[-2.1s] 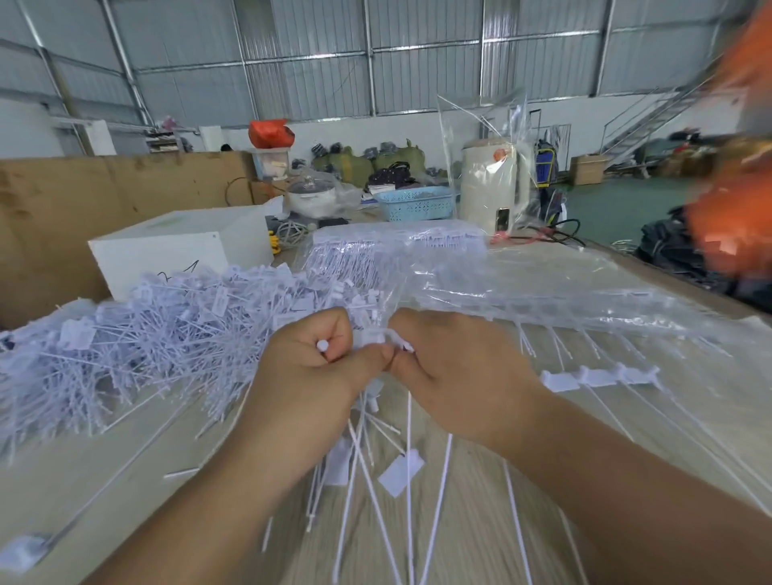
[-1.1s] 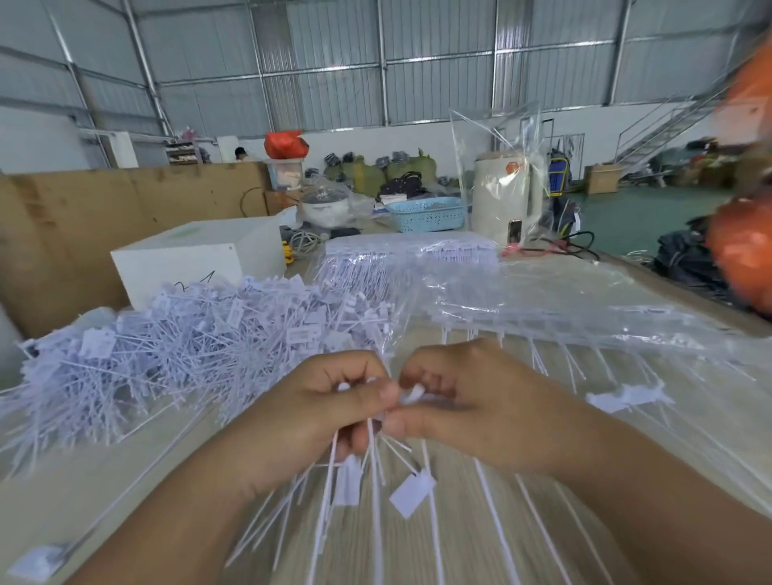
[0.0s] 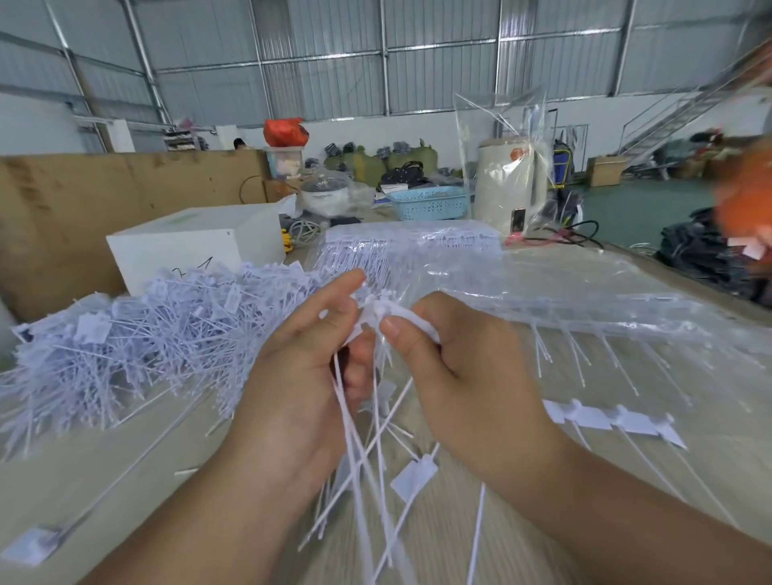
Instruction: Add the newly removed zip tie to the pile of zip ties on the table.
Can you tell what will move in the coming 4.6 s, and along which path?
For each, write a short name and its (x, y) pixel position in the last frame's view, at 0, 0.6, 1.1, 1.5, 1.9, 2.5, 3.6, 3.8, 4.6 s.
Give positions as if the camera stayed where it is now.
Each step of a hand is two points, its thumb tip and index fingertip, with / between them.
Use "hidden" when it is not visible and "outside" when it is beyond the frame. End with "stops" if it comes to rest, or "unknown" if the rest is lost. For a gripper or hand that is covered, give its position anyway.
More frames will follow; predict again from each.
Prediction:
bunch of white tag zip ties: (376, 326) (368, 359) (346, 390) (354, 355) (372, 385) (367, 354) (348, 390) (351, 385) (379, 368)
left hand: (356, 298)/(374, 275) (382, 345)/(408, 329) (402, 394)/(378, 399) (404, 328)/(352, 363) (408, 380)/(435, 373) (423, 349)/(388, 351) (392, 407)/(392, 396) (405, 409)/(392, 397) (410, 357)/(421, 338)
right hand: (388, 313)/(417, 351) (386, 355)/(395, 359) (396, 386)/(461, 406) (396, 321)/(435, 359) (388, 379)/(379, 338) (398, 347)/(439, 369) (393, 396)/(468, 429) (380, 377)/(471, 390) (385, 371)/(389, 371)

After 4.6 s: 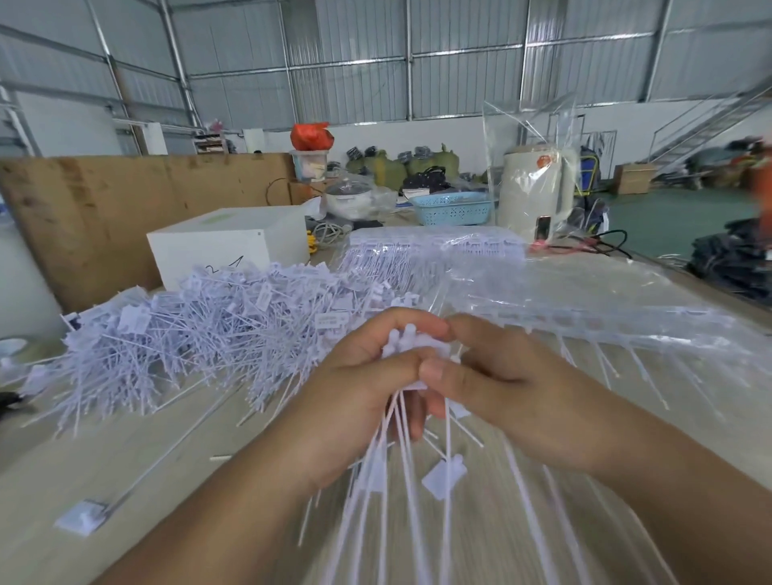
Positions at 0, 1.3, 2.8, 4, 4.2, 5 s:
bunch of white tag zip ties: (410, 368) (369, 357) (397, 359) (394, 393) (394, 374) (391, 406)
left hand: (441, 359)/(452, 341) (395, 315)/(386, 330) (423, 330)/(421, 326) (428, 397)/(430, 384) (427, 360)/(415, 360) (419, 415)/(444, 392)
right hand: (418, 371)/(418, 371) (455, 297)/(487, 347) (439, 331)/(465, 358) (428, 374)/(467, 420) (427, 354)/(473, 389) (425, 393)/(443, 415)

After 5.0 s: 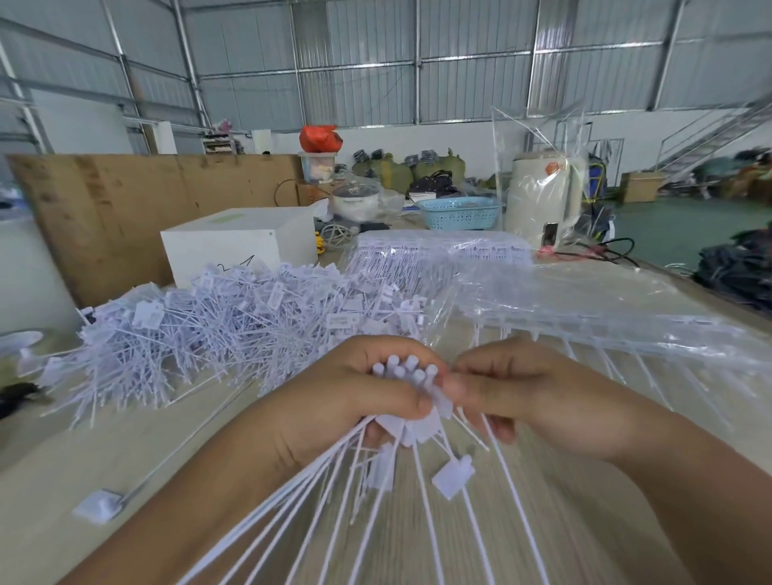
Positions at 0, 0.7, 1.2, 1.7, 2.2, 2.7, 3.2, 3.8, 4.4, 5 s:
bunch of white tag zip ties: (404, 404) (408, 382) (423, 380) (416, 377) (406, 364) (397, 340) (382, 346) (347, 370) hidden hidden
left hand: (431, 414)/(456, 392) (452, 361)/(446, 347) (466, 388)/(463, 344) (448, 393)/(456, 337) (436, 383)/(432, 326) (439, 341)/(333, 257) (395, 336)/(409, 357) (348, 343)/(324, 299) (424, 397)/(410, 329) (371, 361)/(376, 333)
right hand: (439, 392)/(455, 414) (438, 359)/(429, 321) (436, 336)/(449, 298) (431, 339)/(447, 301) (428, 336)/(449, 294) (397, 420)/(387, 413) (376, 416)/(366, 409) (379, 464)/(378, 439) (439, 394)/(412, 355) (443, 383)/(474, 390)

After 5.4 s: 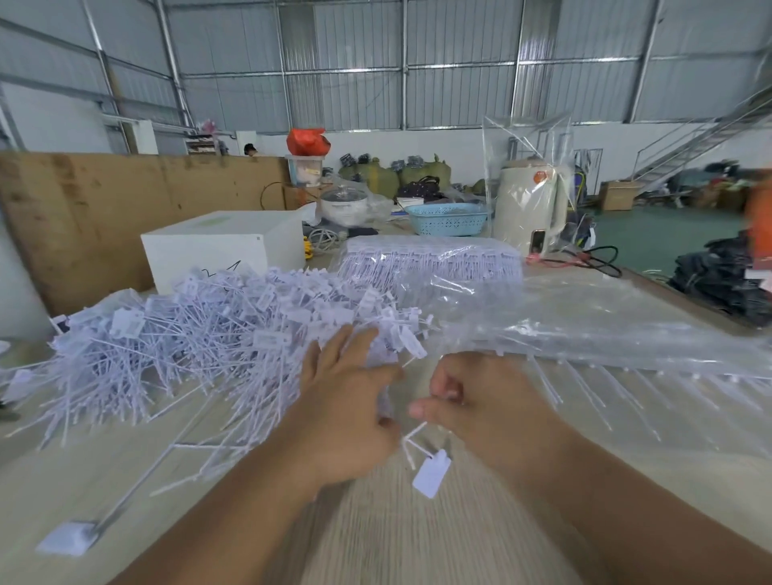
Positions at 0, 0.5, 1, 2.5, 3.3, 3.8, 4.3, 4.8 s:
clear plastic bag of zip ties: (597, 344) (590, 353) (590, 369) (588, 383) (583, 388) (606, 395) (627, 406) (589, 397)
strip of white tag zip ties: hidden hidden hidden (582, 398) (529, 419) (479, 400) (453, 389) (370, 374)
left hand: (398, 413)/(417, 365) (389, 411)/(391, 406) (372, 380)/(369, 378) (442, 407)/(448, 356) (392, 382)/(407, 346) (425, 424)/(416, 344) (444, 367)/(436, 358) (319, 284)/(334, 276)
right hand: (407, 405)/(437, 403) (437, 388)/(431, 403) (404, 420)/(426, 437) (467, 394)/(459, 363) (423, 400)/(412, 393) (406, 394)/(392, 381) (406, 365)/(410, 398) (401, 406)/(435, 442)

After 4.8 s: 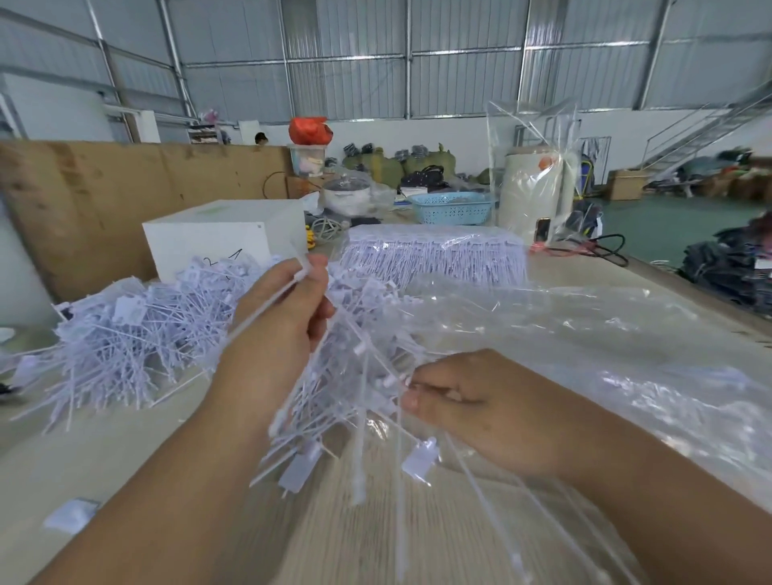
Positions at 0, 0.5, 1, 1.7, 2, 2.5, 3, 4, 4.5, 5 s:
strip of white tag zip ties: (368, 356) (410, 340) (444, 327) (403, 291) (399, 306) (426, 308) (404, 319) (427, 349) (412, 328) (428, 346)
left hand: (319, 268)/(334, 260) (419, 333)/(442, 326) (447, 361)/(447, 310) (370, 282)/(367, 276) (374, 281)/(377, 274) (399, 291)/(417, 240) (364, 316)/(341, 325) (415, 343)/(396, 342) (399, 292)/(375, 317) (432, 359)/(346, 361)
right hand: (401, 390)/(435, 426) (391, 410)/(417, 424) (415, 314)/(392, 337) (477, 275)/(436, 314) (394, 362)/(372, 355) (427, 289)/(350, 333) (394, 313)/(411, 387) (416, 352)/(454, 362) (430, 296)/(477, 346) (421, 348)/(456, 368)

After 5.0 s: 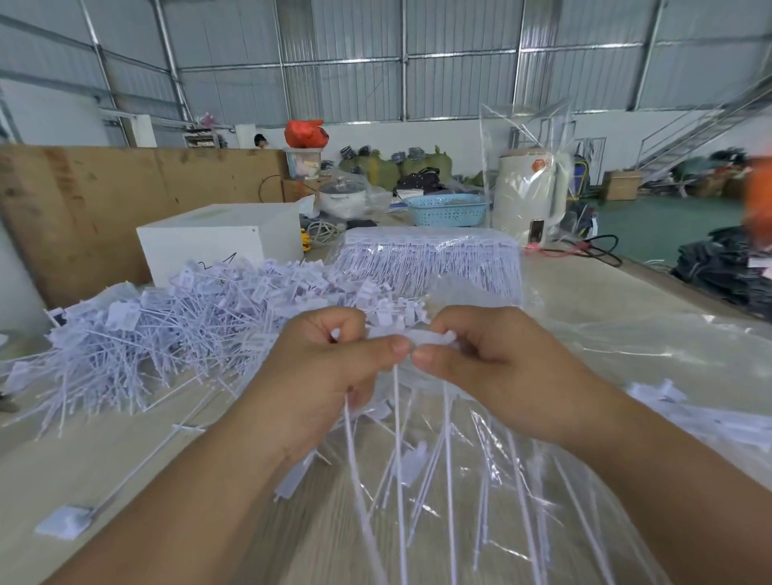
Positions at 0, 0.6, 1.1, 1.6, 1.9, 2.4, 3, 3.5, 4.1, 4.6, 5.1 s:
strip of white tag zip ties: (410, 350) (398, 351) (407, 364) (402, 356) (407, 364) (416, 376) (401, 360) (392, 382) (401, 358) (404, 377) (409, 390)
left hand: (419, 362)/(334, 365) (382, 306)/(397, 333) (430, 381)/(372, 375) (394, 297)/(399, 352) (406, 322)/(434, 349) (406, 383)/(392, 380) (437, 380)/(425, 353) (409, 418)/(415, 397) (434, 358)/(400, 364) (431, 389)/(450, 369) (418, 371)/(420, 382)
right hand: (409, 351)/(444, 370) (398, 355)/(418, 376) (414, 363)/(465, 385) (395, 377)/(399, 363) (406, 358)/(398, 321) (414, 366)/(487, 382) (421, 346)/(429, 357) (406, 386)/(436, 406) (411, 338)/(449, 365) (416, 378)/(401, 321) (416, 379)/(468, 401)

